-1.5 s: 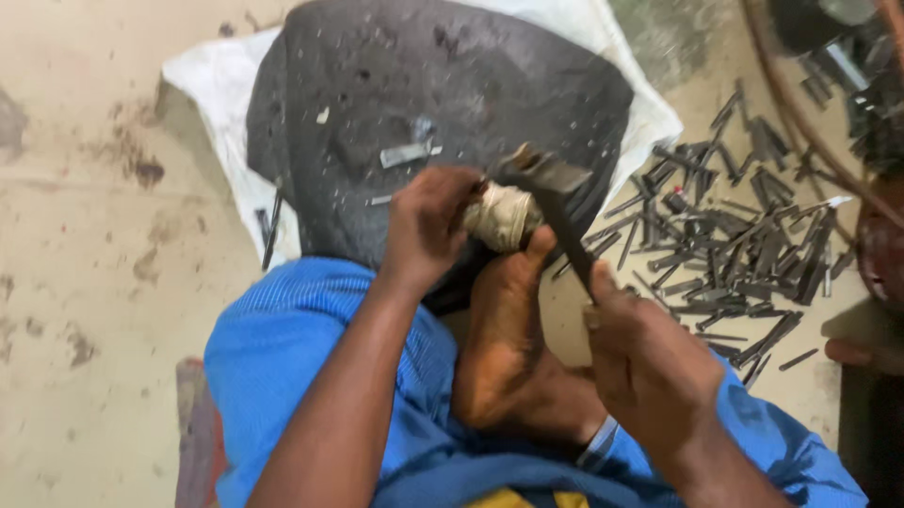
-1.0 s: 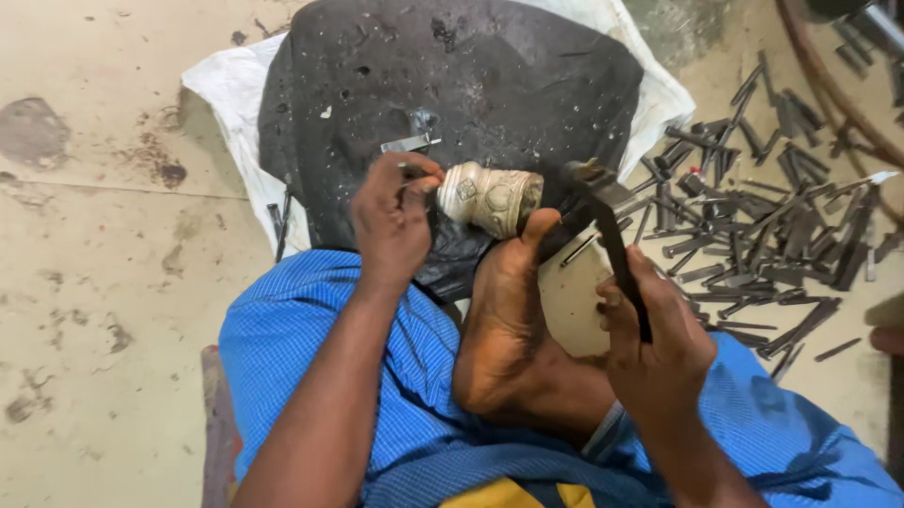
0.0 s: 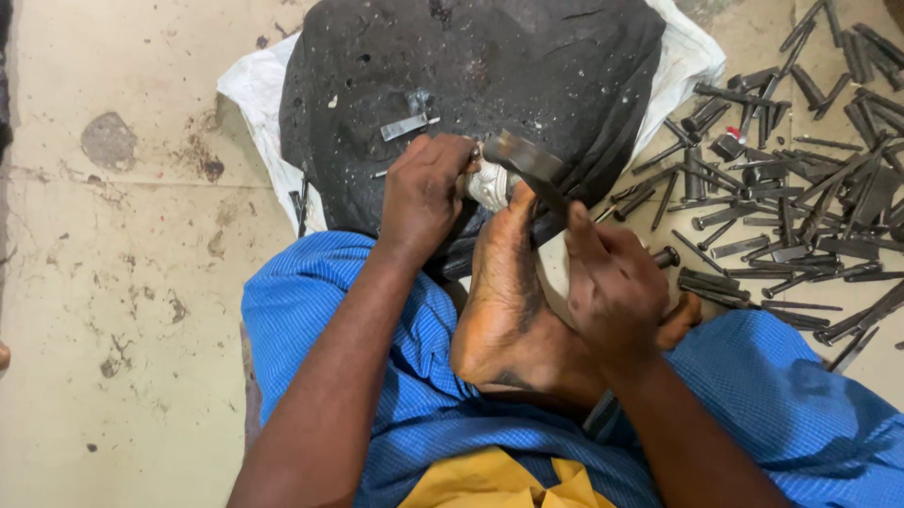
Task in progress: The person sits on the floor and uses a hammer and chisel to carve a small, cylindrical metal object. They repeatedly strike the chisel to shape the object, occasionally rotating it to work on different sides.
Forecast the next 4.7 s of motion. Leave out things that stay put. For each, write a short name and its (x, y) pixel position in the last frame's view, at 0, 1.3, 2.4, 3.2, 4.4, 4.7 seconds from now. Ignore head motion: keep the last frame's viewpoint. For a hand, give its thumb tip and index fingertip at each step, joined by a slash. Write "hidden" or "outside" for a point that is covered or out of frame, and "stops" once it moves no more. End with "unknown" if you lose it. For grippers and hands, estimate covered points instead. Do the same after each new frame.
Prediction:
hammer with dark handle: (551, 195) (559, 205) (560, 203) (571, 215) (456, 185) (459, 191)
left hand: (468, 169)/(471, 151) (464, 172)/(473, 149) (463, 169)/(469, 144) (436, 166)/(441, 143) (462, 170)/(462, 145) (463, 166)/(460, 144)
right hand: (573, 239)/(573, 205) (573, 239)/(572, 211) (576, 243)/(578, 220) (584, 279)/(604, 223) (561, 256)/(535, 207) (554, 266)/(530, 219)

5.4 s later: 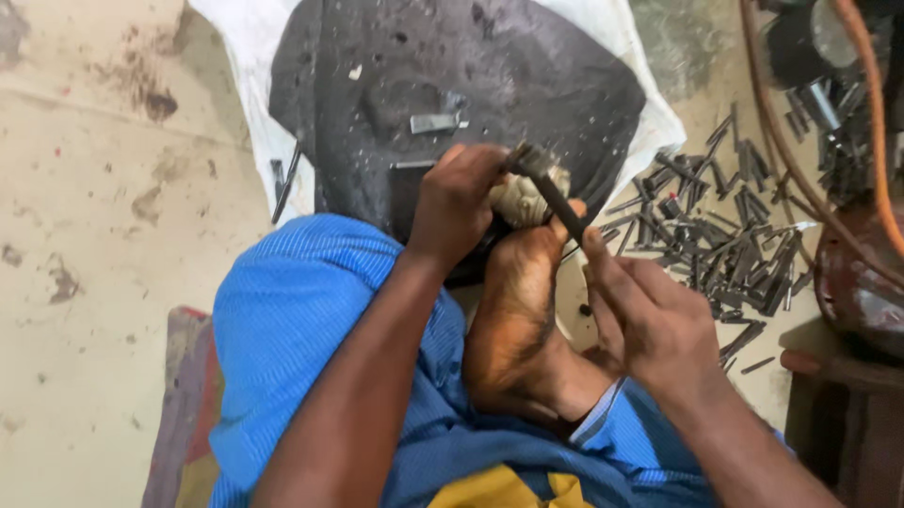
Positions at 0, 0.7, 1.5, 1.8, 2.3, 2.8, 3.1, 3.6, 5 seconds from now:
hammer with dark handle: (561, 207) (559, 215) (641, 225) (610, 319) stops
engraved cylindrical metal piece: (525, 198) (525, 198) (525, 198) (525, 198) (525, 198) (503, 195) (502, 199) (506, 202) (521, 199)
grey round chisel: hidden hidden hidden (354, 118) (405, 105) (451, 129) (446, 108) (433, 161) hidden
left hand: (491, 182)/(504, 158) (495, 180)/(505, 157) (468, 168)/(481, 158) (370, 122)/(366, 113) (417, 123)/(412, 116) (453, 147)/(453, 148) (444, 140)/(443, 134) (412, 161)/(412, 148) (486, 214)/(506, 150)
right hand: (595, 291)/(595, 248) (597, 290)/(597, 242) (634, 287)/(656, 249) (617, 329)/(612, 307) (579, 240)/(600, 189) (506, 247)/(520, 159) (504, 252)/(538, 150) (507, 244)/(536, 154) (537, 339)/(554, 303)

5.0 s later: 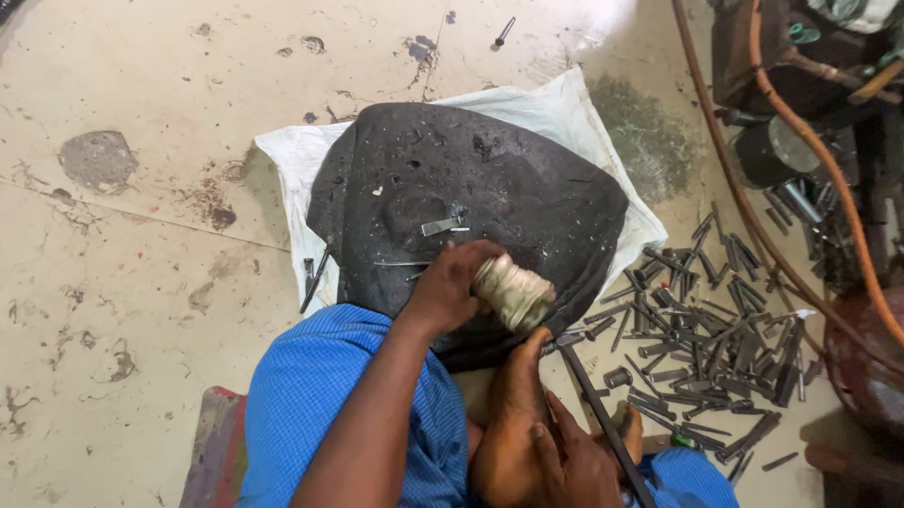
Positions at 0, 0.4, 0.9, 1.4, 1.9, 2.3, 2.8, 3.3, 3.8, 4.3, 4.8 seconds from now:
engraved cylindrical metal piece: (514, 294) (518, 312) stops
slim steel punch: hidden hidden hidden hidden hidden hidden hidden (394, 282) (336, 273) (279, 265) (279, 265)
left hand: (485, 305)/(500, 251) (494, 329)/(510, 277) (501, 338)/(529, 274) (505, 319)/(524, 264) (508, 327)/(517, 270) (507, 331)/(519, 268) (349, 217)/(346, 195) (409, 305)/(373, 290) (318, 246)/(309, 245) (394, 259)/(387, 227) (414, 263)/(412, 259)
right hand: (537, 427)/(554, 391) (535, 436)/(554, 398) (538, 361)/(567, 321) (539, 337)/(558, 305) (519, 356)/(543, 289) (527, 343)/(548, 292) (557, 351)/(572, 296) (631, 436)/(637, 406) (608, 429)/(618, 394) stops

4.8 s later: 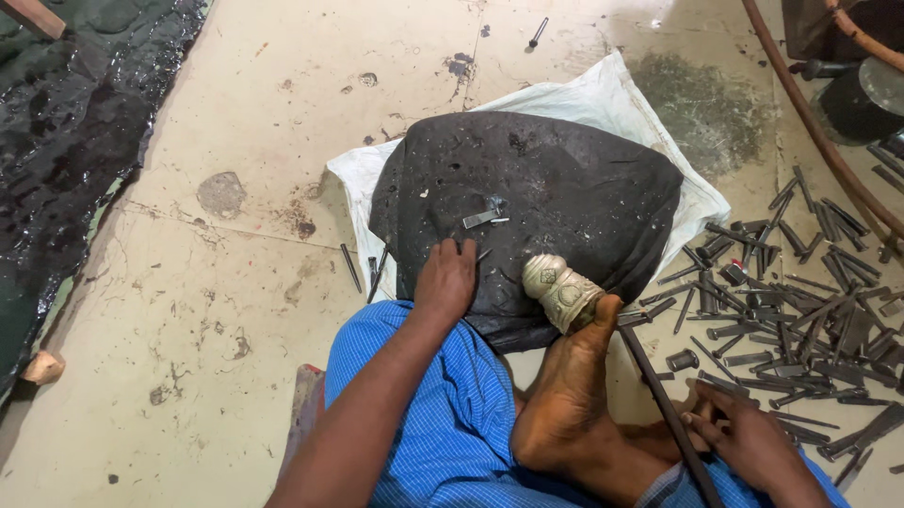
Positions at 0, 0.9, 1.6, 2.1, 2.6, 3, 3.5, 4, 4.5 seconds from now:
grey round chisel: (482, 255) hidden (315, 244) (241, 252) stops
short steel chisel: (373, 271) (373, 271) (373, 271) (373, 271) (373, 271) (373, 271) (373, 271) (454, 265) (546, 257)
long dark chisel: (379, 275) (379, 275) (379, 275) (378, 252) (326, 291) (286, 313) (289, 306) (292, 297) (292, 297)
slim steel punch: (350, 267) (350, 267) (350, 267) (337, 280) (323, 294) (281, 321) (284, 310) (287, 298) (287, 298)
left hand: (467, 259)/(465, 256) (506, 216)/(503, 212) (326, 252)/(321, 241) (381, 256)/(380, 235) (336, 269)/(325, 254) (284, 284)/(250, 265) (307, 269)/(287, 248) (349, 250)/(348, 241) (555, 267)/(557, 255)
right hand: (686, 418)/(699, 385) (688, 416)/(700, 388) (692, 414)/(703, 387) (696, 414)/(705, 386) (696, 416)/(708, 389) (698, 417)/(710, 390) (699, 414)/(711, 388) (707, 411)/(707, 388) (706, 425)/(695, 409)

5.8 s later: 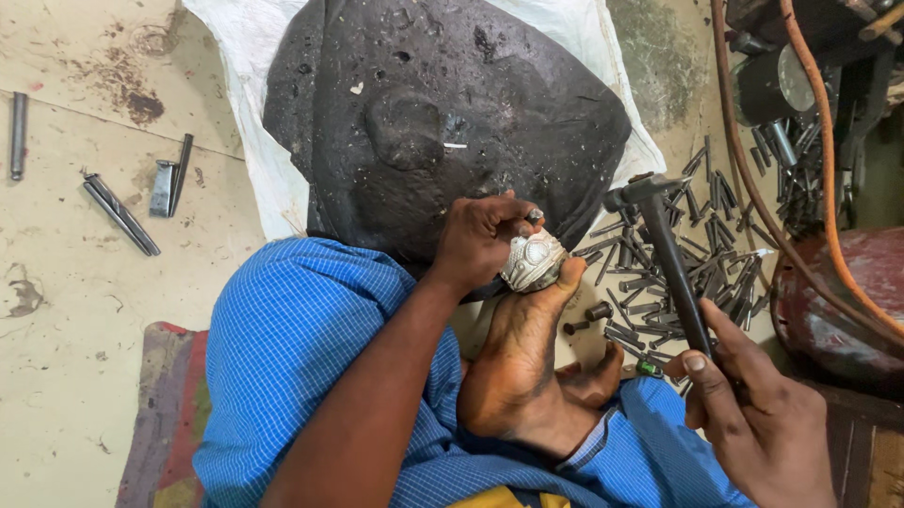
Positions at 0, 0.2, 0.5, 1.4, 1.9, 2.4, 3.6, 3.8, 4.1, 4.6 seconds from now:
hammer with dark handle: (671, 264) (661, 259) (697, 251) (721, 257) (652, 278) (650, 269) (848, 280) (609, 265) (604, 262) (728, 252)
right hand: (691, 362)/(707, 305) (687, 364)/(704, 302) (714, 367)/(739, 305) (723, 378)/(751, 320) (642, 368)/(658, 313) (653, 360)/(674, 312) (722, 376)/(747, 317) (651, 374)/(653, 314) (646, 368)/(650, 313) (720, 367)/(751, 316)

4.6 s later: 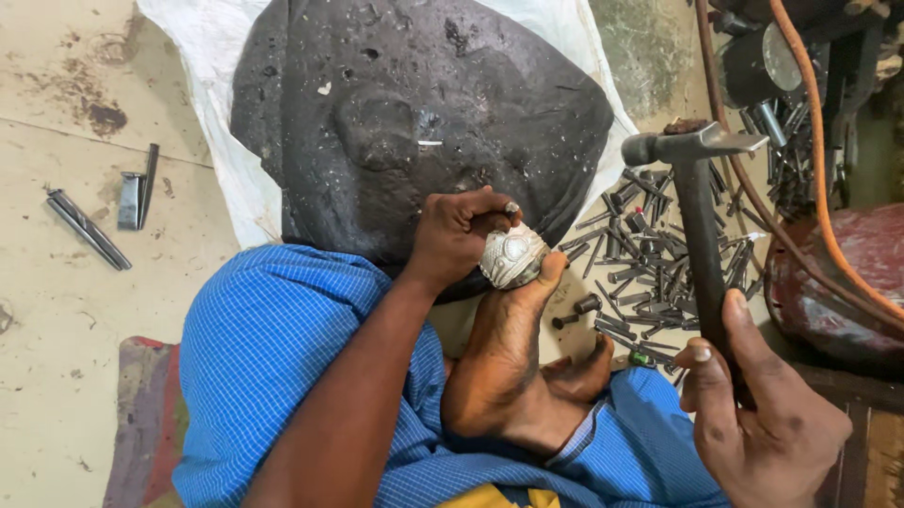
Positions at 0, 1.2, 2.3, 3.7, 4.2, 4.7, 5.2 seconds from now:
hammer with dark handle: (702, 240) (645, 258) (708, 260) (595, 254) (632, 251) (691, 239) (612, 242)
short steel chisel: (511, 210) (495, 187) (518, 203) stops
left hand: (507, 215)/(516, 210) (499, 199)/(504, 189) (514, 214)/(522, 203) stops
right hand: (702, 356)/(731, 303) (652, 346)/(676, 302) (699, 360)/(729, 319) (622, 343)/(637, 294) (649, 341)/(669, 295) (694, 329)/(722, 278) (647, 329)/(656, 286)

